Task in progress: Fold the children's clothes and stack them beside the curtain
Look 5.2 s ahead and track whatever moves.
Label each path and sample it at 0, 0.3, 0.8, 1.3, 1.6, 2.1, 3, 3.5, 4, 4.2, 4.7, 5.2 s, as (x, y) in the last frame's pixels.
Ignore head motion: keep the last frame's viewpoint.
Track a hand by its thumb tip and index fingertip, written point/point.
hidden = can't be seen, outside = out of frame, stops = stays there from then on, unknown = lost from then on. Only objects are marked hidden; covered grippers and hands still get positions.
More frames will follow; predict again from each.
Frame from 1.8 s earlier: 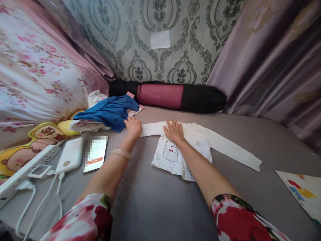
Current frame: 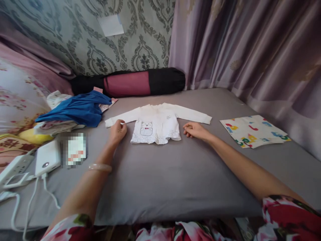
left hand: (125, 125)/(125, 123) (135, 137)/(133, 129) (139, 135)/(140, 131) (131, 139)/(134, 137) (129, 142)/(133, 139) (179, 141)/(181, 139) (185, 140)/(186, 142) (177, 131)/(179, 128) (177, 121)/(180, 116) (178, 121)/(179, 116) (164, 135)/(161, 129) (157, 142)/(155, 134)
right hand: (186, 129)/(182, 128) (178, 139)/(178, 130) (178, 132)/(177, 127) (188, 136)/(183, 133) (189, 139)/(185, 139) (182, 118)/(179, 118) (182, 114)/(180, 116) (182, 125)/(184, 128) (186, 134)/(183, 128) (186, 135)/(182, 131) (168, 119)/(166, 115) (164, 133)/(162, 125)

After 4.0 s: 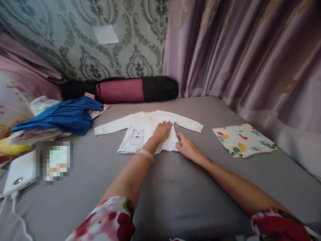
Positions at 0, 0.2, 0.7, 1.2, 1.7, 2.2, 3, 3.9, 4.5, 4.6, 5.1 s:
left hand: (170, 129)/(172, 124) (170, 129)/(172, 124) (156, 144)/(153, 137) (148, 151)/(147, 143) (145, 156)/(149, 152) (148, 151)/(150, 151) (123, 144)/(123, 145) (120, 148)/(125, 142) (119, 147)/(124, 143) (119, 147)/(124, 143) (115, 145)/(119, 140)
right hand: (178, 142)/(176, 136) (178, 144)/(174, 139) (160, 127)/(158, 123) (156, 142)/(154, 133) (156, 158)/(151, 152) (154, 144)/(152, 147) (130, 127)/(129, 128) (129, 122)/(127, 122) (128, 134)/(132, 126) (125, 139)/(129, 129) (118, 165)/(116, 153)

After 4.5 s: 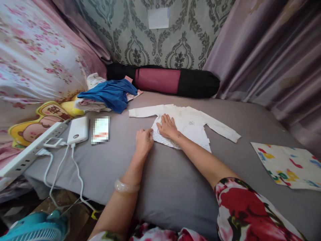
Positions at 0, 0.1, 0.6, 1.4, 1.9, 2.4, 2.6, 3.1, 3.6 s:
left hand: (149, 133)/(153, 131) (149, 133)/(152, 131) (147, 130)/(150, 126) (177, 145)/(179, 143) (176, 144)/(178, 143) (177, 145)/(178, 143) (177, 145)/(178, 144) (191, 126)/(192, 128) (200, 122)/(201, 117)
right hand: (157, 123)/(162, 116) (155, 127)/(159, 119) (148, 149)/(147, 138) (180, 136)/(180, 127) (178, 159)/(177, 143) (215, 135)/(207, 136) (233, 133)/(229, 131) (232, 134)/(234, 136) (237, 115)/(237, 117)

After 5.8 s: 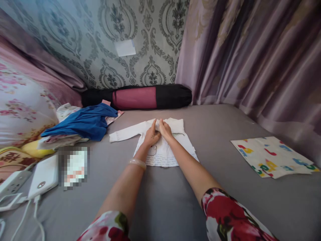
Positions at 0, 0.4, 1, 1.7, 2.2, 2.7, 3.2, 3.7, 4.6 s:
left hand: (159, 133)/(155, 120) (158, 133)/(160, 127) (157, 130)/(158, 126) (157, 129)/(157, 126) (158, 130)/(159, 127) (159, 130)/(159, 127) (158, 130)/(158, 127) (154, 131)/(156, 124) (151, 130)/(149, 122)

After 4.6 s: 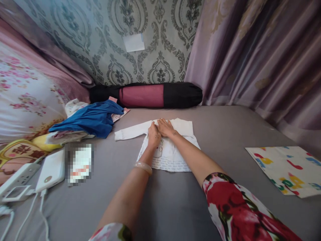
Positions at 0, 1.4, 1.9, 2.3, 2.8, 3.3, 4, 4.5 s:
left hand: (157, 130)/(155, 121) (119, 134)/(117, 132) unknown
right hand: (157, 125)/(158, 120) (149, 127)/(151, 126) (146, 130)/(150, 123) (145, 130)/(149, 122) (172, 119)/(166, 122) (170, 120)/(169, 121) (179, 130)/(175, 121) (165, 130)/(163, 124)

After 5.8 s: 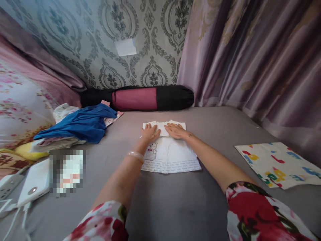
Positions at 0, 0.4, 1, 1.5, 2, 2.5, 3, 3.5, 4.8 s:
left hand: (161, 130)/(157, 126) (160, 130)/(157, 126) (154, 128)/(155, 126) (160, 129)/(159, 124) (161, 130)/(159, 125) (160, 130)/(160, 126) (151, 127)/(149, 124) (142, 140)/(140, 141) (141, 160)/(136, 148)
right hand: (165, 129)/(163, 126) (167, 130)/(164, 126) (158, 134)/(156, 128) (165, 126)/(166, 121) (166, 126)/(167, 123) (173, 129)/(174, 124) (185, 126)/(183, 123) (185, 139)/(186, 139) (192, 154)/(190, 148)

